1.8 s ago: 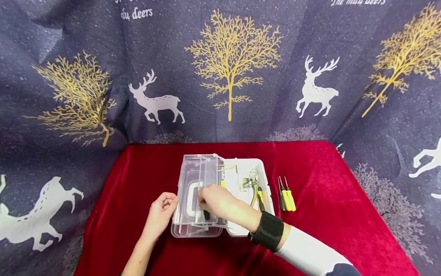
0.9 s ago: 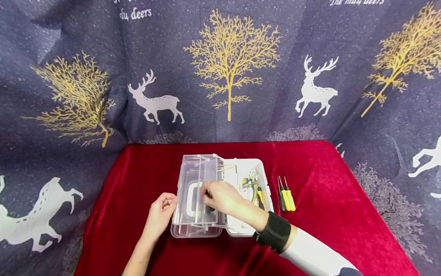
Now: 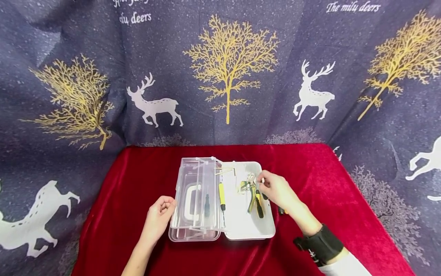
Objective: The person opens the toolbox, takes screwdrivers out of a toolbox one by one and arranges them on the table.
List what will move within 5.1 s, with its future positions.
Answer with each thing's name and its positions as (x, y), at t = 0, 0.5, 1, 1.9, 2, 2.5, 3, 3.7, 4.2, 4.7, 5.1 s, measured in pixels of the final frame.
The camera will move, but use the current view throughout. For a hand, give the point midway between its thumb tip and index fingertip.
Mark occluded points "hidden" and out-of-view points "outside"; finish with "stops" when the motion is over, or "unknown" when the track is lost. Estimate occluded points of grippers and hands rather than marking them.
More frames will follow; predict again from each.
black-handled screwdriver: (264, 192) (294, 190) (293, 196) stops
yellow-handled screwdriver: (223, 203) (223, 203) (223, 203) (223, 203) (223, 203) (223, 203) (223, 203) (223, 200) (227, 194) (255, 182) (283, 183)
right hand: (260, 184) (294, 189) (294, 196) (292, 197) (293, 197) (272, 184) (231, 192) (226, 199) (230, 192) (256, 184) (288, 188)

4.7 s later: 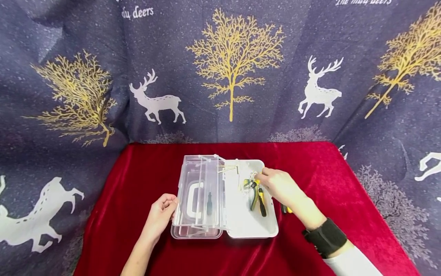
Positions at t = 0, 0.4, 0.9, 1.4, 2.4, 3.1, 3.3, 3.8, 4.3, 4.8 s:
yellow-handled screwdriver: (258, 181) (286, 182) (301, 196) stops
black-handled screwdriver: (209, 198) (209, 198) (209, 198) (209, 198) (209, 198) (209, 198) (209, 198) (209, 198) (210, 198) (222, 198)
right hand: (259, 182) (292, 187) (303, 199) (302, 197) (300, 195) (235, 197) (225, 203) (217, 204) (214, 201) (221, 205)

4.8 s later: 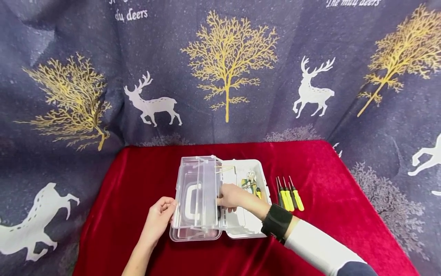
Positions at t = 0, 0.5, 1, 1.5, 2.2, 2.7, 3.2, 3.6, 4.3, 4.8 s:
black-handled screwdriver: (220, 199) (222, 201) (238, 188) (281, 173) (300, 189) (299, 194) stops
right hand: (219, 205) (223, 205) (239, 191) (280, 172) (300, 190) (300, 196) (301, 197) (300, 197) (276, 181) (254, 197)

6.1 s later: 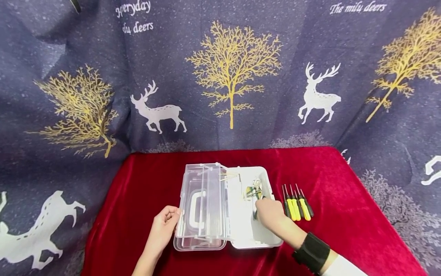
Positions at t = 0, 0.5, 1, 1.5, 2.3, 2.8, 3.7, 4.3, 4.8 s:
black-handled screwdriver: (264, 202) (263, 199) (296, 188) (313, 193) (310, 201) stops
right hand: (262, 212) (263, 206) (297, 189) (315, 194) (313, 202) (313, 203) (276, 193) (261, 209) unknown

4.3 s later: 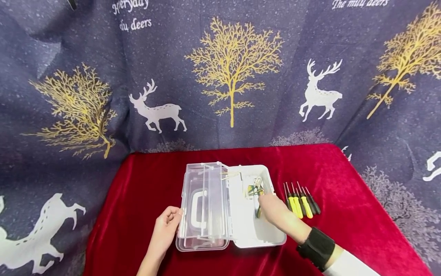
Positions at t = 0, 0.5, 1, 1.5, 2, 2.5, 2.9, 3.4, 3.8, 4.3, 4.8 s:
yellow-handled screwdriver: hidden hidden (265, 211) (263, 205) (269, 200) (287, 191) (310, 191) (317, 197) stops

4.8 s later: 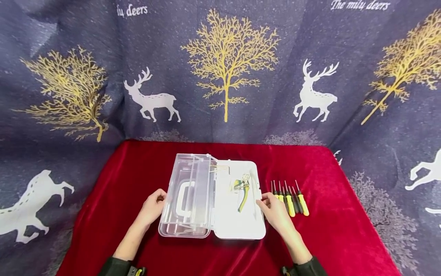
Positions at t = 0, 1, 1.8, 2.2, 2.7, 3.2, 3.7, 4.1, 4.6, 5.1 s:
white toolbox with clear lid: (212, 197) (213, 194) (216, 192) (223, 192) (228, 192) (236, 194) (241, 195) stops
left hand: (167, 201) (167, 186) (174, 195) (188, 195) (195, 194) (211, 194) (226, 196) (233, 198) (239, 198) (246, 203)
right hand: (259, 201) (258, 202) (259, 200) (260, 200) (260, 201) (262, 201) (266, 199) (261, 200) (262, 198) (269, 192)

